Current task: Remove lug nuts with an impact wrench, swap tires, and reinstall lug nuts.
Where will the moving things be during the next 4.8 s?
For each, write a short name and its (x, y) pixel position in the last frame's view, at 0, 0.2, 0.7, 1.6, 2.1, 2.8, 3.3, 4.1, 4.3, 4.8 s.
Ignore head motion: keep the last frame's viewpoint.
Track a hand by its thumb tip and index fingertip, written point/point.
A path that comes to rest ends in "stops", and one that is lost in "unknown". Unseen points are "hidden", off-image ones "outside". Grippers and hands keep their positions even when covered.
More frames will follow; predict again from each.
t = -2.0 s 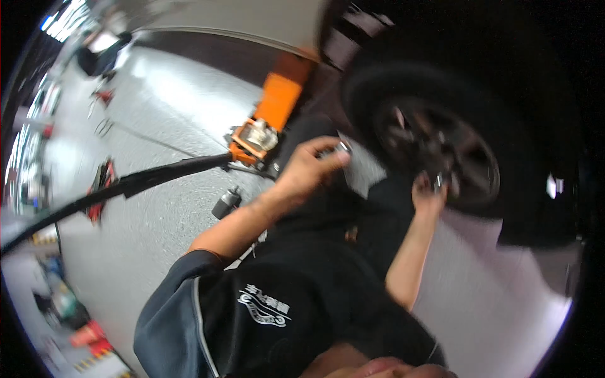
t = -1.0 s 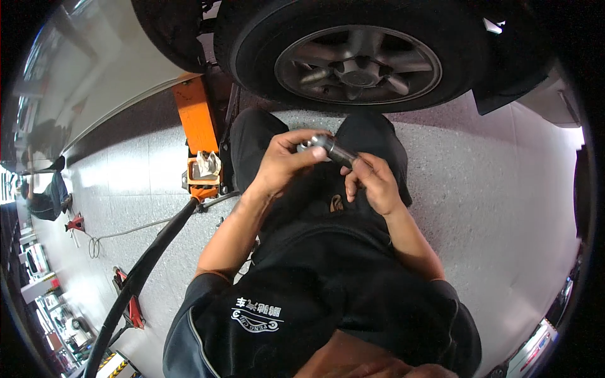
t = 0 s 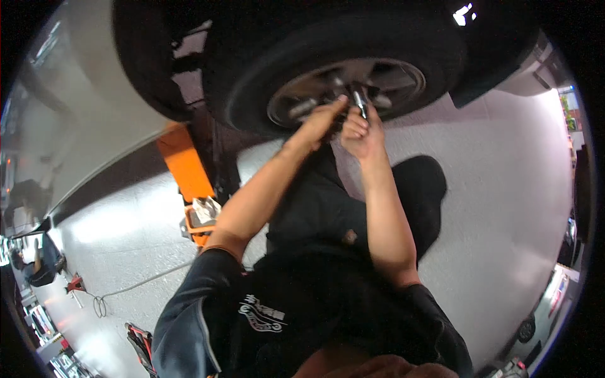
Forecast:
chrome deep socket: (360, 101) (354, 112) (352, 121) (355, 105) (357, 107) (349, 103) (328, 130) (327, 118) (332, 121) (326, 118)
handful of chrome lug nuts: hidden hidden hidden (279, 152) (288, 158) (302, 142) (310, 118) (299, 134) (297, 138) (291, 145)
left hand: (343, 102)/(347, 116) (355, 100)/(360, 115) (344, 100)/(347, 117) (282, 147)/(283, 139) (288, 146)/(293, 146) (299, 130)/(304, 127) (310, 115)/(316, 112) (318, 109)/(320, 124) (323, 107)/(317, 120) (317, 109)/(319, 124)
right hand: (367, 103)/(358, 112) (369, 111)/(351, 120) (358, 121)/(351, 126) (368, 113)/(343, 119) (359, 112)/(358, 112) (350, 116)/(344, 127) (344, 138)/(332, 150) (335, 115)/(317, 135) (335, 122)/(330, 131) (332, 122)/(321, 131)

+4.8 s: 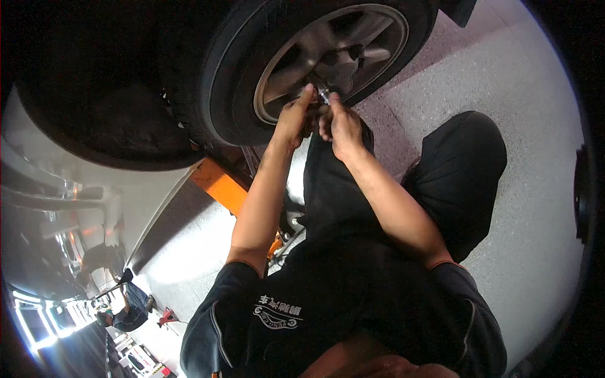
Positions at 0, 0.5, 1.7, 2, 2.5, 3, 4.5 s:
chrome deep socket: (323, 94) (316, 93) (332, 141) (341, 96) (371, 94) (371, 90) (342, 107)
handful of chrome lug nuts: (303, 135) (303, 143) (323, 130) hidden hidden hidden hidden
left hand: (310, 89)/(321, 103) (299, 145)/(301, 134) (333, 135)/(331, 120) (347, 94)/(352, 97) (342, 93)/(351, 99) (347, 86)/(352, 94) (343, 101)/(346, 97)
right hand: (330, 96)/(324, 109) (339, 93)/(320, 107) (353, 129)/(353, 138) (358, 99)/(354, 106) (356, 92)/(348, 102) (359, 98)/(353, 103) (365, 93)/(358, 97)

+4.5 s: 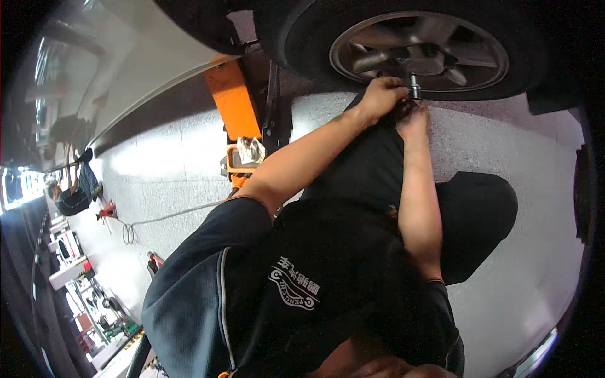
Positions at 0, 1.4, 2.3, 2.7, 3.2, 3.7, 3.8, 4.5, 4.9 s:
chrome deep socket: (414, 87) (491, 134) (491, 134) (491, 134) (491, 134) (491, 134) (491, 134) (446, 107) (445, 102)
gray pneumatic impact wrench: hidden (262, 230) (233, 279) (412, 92) (514, 113) (405, 148) (407, 143) (401, 123) (403, 119)
left hand: (396, 84)/(398, 82) (288, 227)/(273, 237) (255, 290)/(242, 299) (375, 166)/(366, 149) (438, 106)/(456, 83) (408, 103)/(418, 117) (419, 111)/(421, 118) (413, 96)/(410, 98) (414, 91)/(409, 88)
right hand: (412, 90)/(403, 90) (414, 156)/(413, 125) (444, 123)/(438, 113) (411, 203)/(428, 99) (486, 159)/(512, 91) (402, 175)/(421, 126) (404, 157)/(423, 124) (419, 132)/(419, 116) (423, 121)/(421, 112)

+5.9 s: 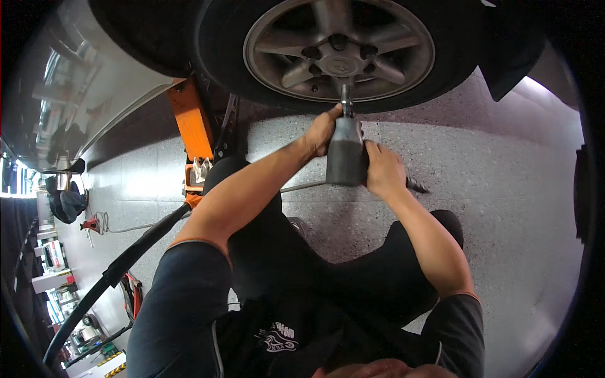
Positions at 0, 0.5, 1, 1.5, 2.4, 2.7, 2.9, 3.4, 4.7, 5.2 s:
chrome deep socket: (346, 96) (332, 43) (328, 38) (340, 46) (382, 76) (386, 76) (385, 77) (384, 79) (307, 76) (316, 78)
gray pneumatic impact wrench: (347, 152) (346, 123) (350, 114) (349, 107) (390, 133) (379, 131) (373, 128) (375, 127) (325, 126) (320, 129)
left hand: (339, 102)/(357, 118) (338, 55)/(353, 69) (357, 66)/(362, 73) (343, 46)/(364, 63) (372, 79)/(385, 93) (375, 80)/(379, 94) (382, 89)/(384, 100) (381, 89)/(382, 96) (333, 89)/(332, 95) (314, 78)/(327, 88)
right hand: (374, 164)/(369, 140) (361, 136)/(367, 120) (360, 120)/(369, 102) (374, 119)/(378, 96) (399, 148)/(397, 131) (403, 134)/(399, 117) (402, 134)/(396, 120) (404, 130)/(398, 114) (353, 125)/(350, 118) (351, 141)/(345, 121)

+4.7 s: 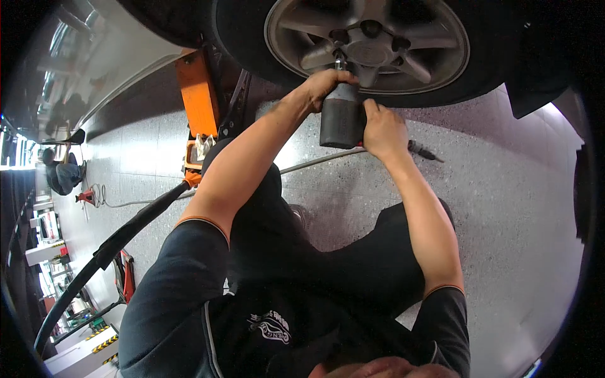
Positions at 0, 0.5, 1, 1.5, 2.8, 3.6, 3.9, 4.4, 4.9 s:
chrome deep socket: (340, 61) (338, 61) (398, 57) (397, 50) (338, 48) (337, 54) (369, 36) (367, 31) hidden
gray pneumatic impact wrench: (342, 116) (336, 119) (406, 127) (397, 116) (340, 116) (330, 124) (372, 109) (368, 99) (378, 130)
left hand: (355, 80)/(352, 85) (336, 65)/(348, 77) (401, 62)/(406, 77) (418, 74)/(414, 81) (355, 60)/(355, 70) (337, 51)/(353, 67) (369, 44)/(385, 60) (381, 42)/(387, 57) (381, 54)/(397, 75)
right hand: (371, 119)/(369, 111) (367, 135)/(363, 114) (410, 147)/(425, 117) (415, 124)/(423, 111) (369, 128)/(370, 106) (362, 142)/(367, 112) (385, 127)/(396, 105) (399, 105)/(399, 97) (402, 141)/(406, 119)

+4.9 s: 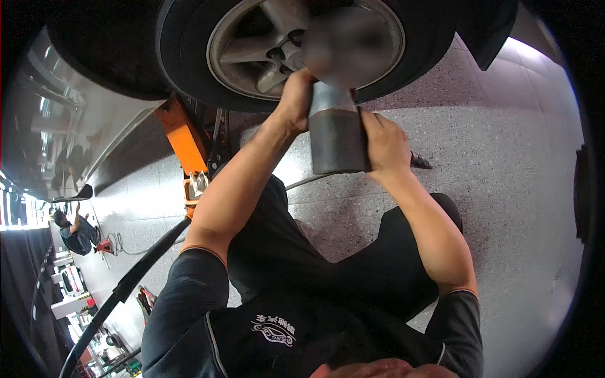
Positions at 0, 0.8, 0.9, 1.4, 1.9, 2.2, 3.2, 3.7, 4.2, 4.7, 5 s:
chrome deep socket: hidden hidden hidden hidden (326, 83) (321, 79) (293, 73) (287, 86) (281, 62) (292, 56) (301, 44)
gray pneumatic impact wrench: (337, 129) (352, 127) (357, 133) (358, 119) (342, 138) (331, 125) (309, 125) (304, 144) (298, 116) (313, 130) (325, 110)
left hand: (319, 57)/(340, 71) (335, 59)/(355, 73) (341, 73)/(358, 83) (338, 65)/(356, 74) (325, 89)/(340, 95) (315, 76)/(329, 84) (298, 78)/(304, 84) (289, 86)/(304, 92) (280, 56)/(293, 65) (294, 62)/(312, 72) (303, 45)/(320, 54)
right hand: (365, 133)/(363, 110) (377, 141)/(375, 107) (381, 151)/(377, 117) (385, 127)/(377, 105) (369, 140)/(362, 125) (357, 119)/(355, 115) (334, 121)/(328, 110) (336, 145)/(323, 119) (335, 115)/(325, 98) (347, 142)/(337, 108) (353, 114)/(348, 92)

